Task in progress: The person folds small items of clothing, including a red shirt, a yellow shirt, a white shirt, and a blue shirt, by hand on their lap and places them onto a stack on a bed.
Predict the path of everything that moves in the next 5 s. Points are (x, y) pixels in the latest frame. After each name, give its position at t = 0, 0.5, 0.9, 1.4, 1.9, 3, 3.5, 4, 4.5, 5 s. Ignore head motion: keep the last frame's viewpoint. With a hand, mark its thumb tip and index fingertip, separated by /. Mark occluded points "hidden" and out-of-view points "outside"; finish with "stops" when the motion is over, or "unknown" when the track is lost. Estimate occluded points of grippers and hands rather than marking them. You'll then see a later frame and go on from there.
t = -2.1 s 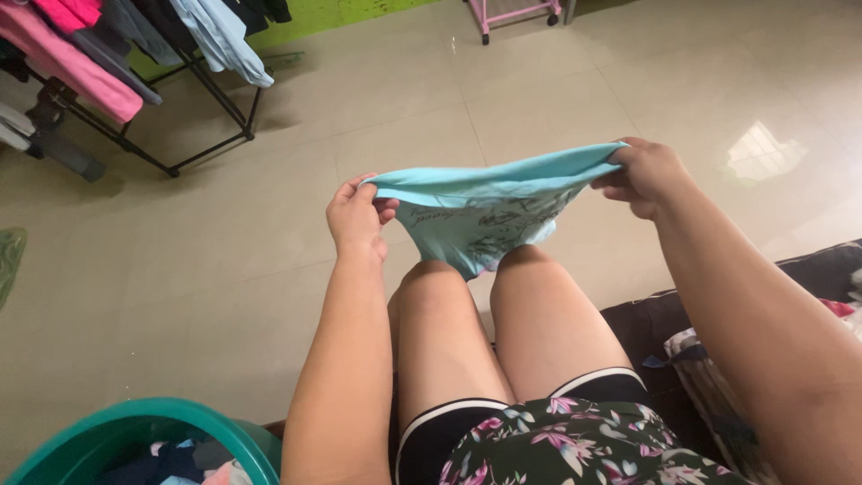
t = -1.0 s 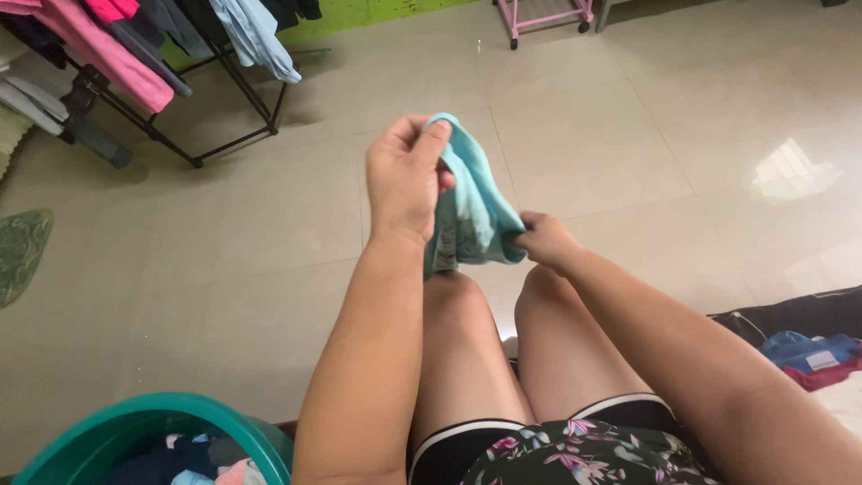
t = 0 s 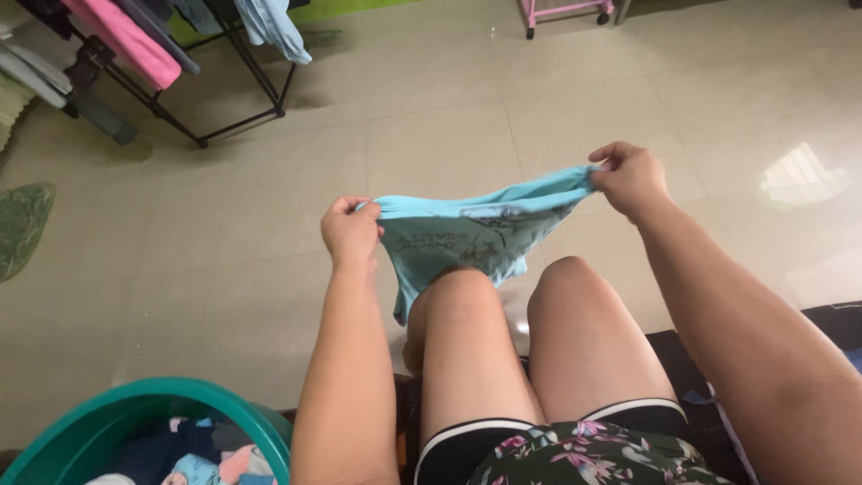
light blue printed shirt with pink trim: (471, 232) (493, 211) (533, 289) (546, 277) (566, 223) (526, 276) (524, 277) (517, 206) (524, 269) (530, 297)
left hand: (374, 206)/(371, 202) (375, 237)/(375, 233) (555, 393)/(543, 379) (555, 302)/(547, 259) (357, 224)/(362, 220) (400, 260)/(409, 242) (398, 291)/(388, 294) (353, 188)/(345, 186) (362, 312)/(368, 304) (381, 377)/(378, 372)
right hand: (596, 175)/(594, 164) (644, 141)/(635, 136) (658, 240)/(653, 234) (598, 287)/(591, 283) (744, 145)/(736, 141) (666, 235)/(652, 244) (650, 289)/(640, 286) (686, 192)/(684, 186) (699, 278)/(685, 267) (721, 311)/(720, 309)

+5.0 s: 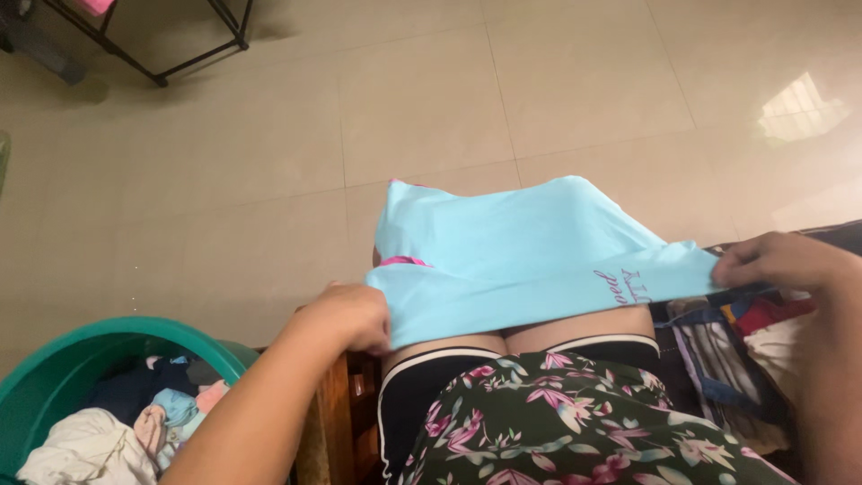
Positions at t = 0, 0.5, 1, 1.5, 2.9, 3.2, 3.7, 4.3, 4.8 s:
light blue printed shirt with pink trim: (525, 263) (508, 266) (514, 269) (510, 270) (501, 291) (503, 288) (509, 286) (583, 261) (482, 268)
left hand: (371, 343)/(368, 337) (448, 203)/(427, 202) (398, 200)/(392, 212) (379, 202)/(376, 190) (418, 272)/(429, 268) (439, 262)/(414, 233) (419, 254)/(379, 235) (449, 258)/(407, 230) (539, 218)/(558, 228)
right hand: (722, 279)/(721, 276) (523, 220)/(533, 195) (576, 185)/(569, 209) (600, 197)/(596, 188) (598, 247)/(618, 231) (610, 242)/(603, 260) (620, 257)/(605, 267) (751, 213)/(755, 177) (585, 263)/(582, 206)

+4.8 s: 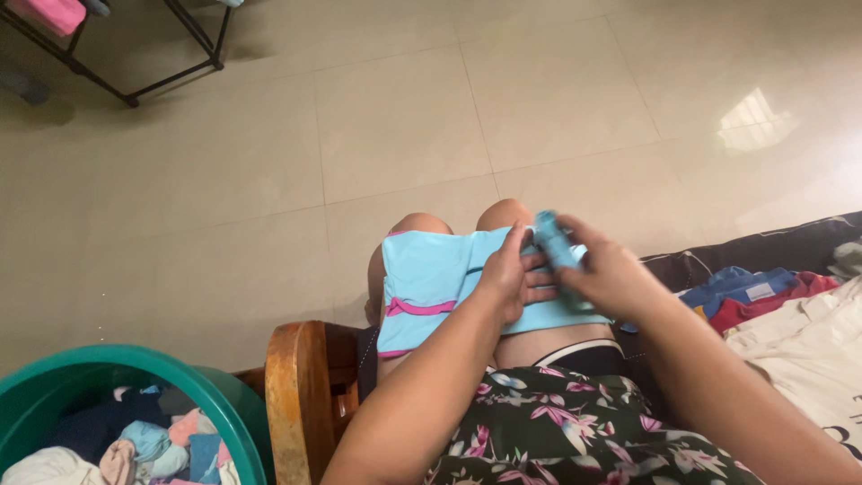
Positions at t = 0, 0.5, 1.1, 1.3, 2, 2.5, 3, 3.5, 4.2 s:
light blue printed shirt with pink trim: (465, 276) (465, 277) (493, 280) (498, 268) (412, 282) (405, 292) (412, 291) (419, 243) (735, 276)
left hand: (520, 226)/(540, 234) (539, 265)/(483, 209) (476, 276)/(450, 236) (403, 252)/(401, 242) (392, 273)/(395, 258) (382, 288)/(349, 262) (382, 347)/(383, 338) (409, 249)/(445, 255) (676, 196)/(750, 202)
right hand: (566, 271)/(562, 214) (559, 267)/(563, 232) (585, 272)/(584, 271) (597, 263)/(595, 239) (408, 299)/(401, 255) (421, 272)/(441, 246) (461, 317)/(455, 299) (458, 300)/(430, 257) (796, 356)/(776, 304)

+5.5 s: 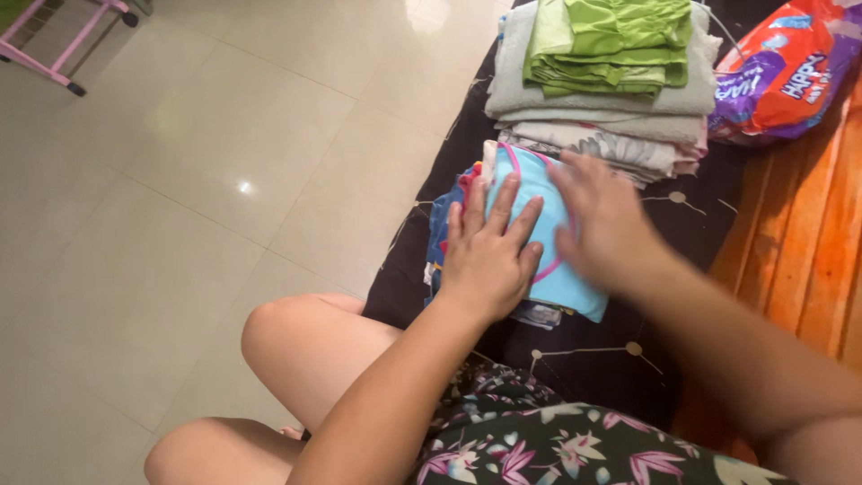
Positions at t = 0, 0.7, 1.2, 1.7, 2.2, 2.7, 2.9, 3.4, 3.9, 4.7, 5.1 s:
left hand: (537, 246)/(537, 198) (528, 241)/(523, 188) (299, 385)/(241, 339) outside outside outside outside outside outside unknown
right hand: (562, 225)/(558, 165) (537, 255)/(548, 188) (305, 409)/(239, 358) outside outside outside outside outside outside outside outside

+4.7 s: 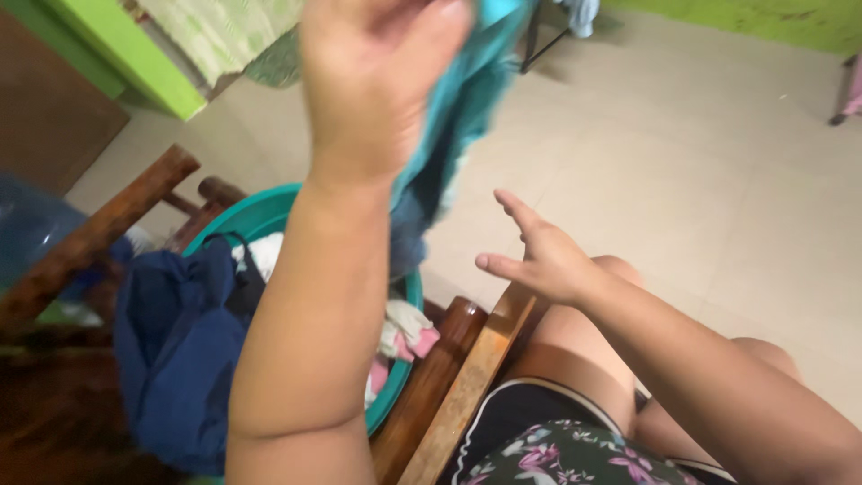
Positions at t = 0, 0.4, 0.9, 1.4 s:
turquoise and blue T-shirt: (458, 108) (667, 88) (721, 196) (720, 309)
left hand: (454, 13)/(454, 0) outside (553, 70)/(568, 4) (618, 126)/(626, 109)
right hand: (483, 262)/(501, 190) (653, 180)/(645, 165) outside outside

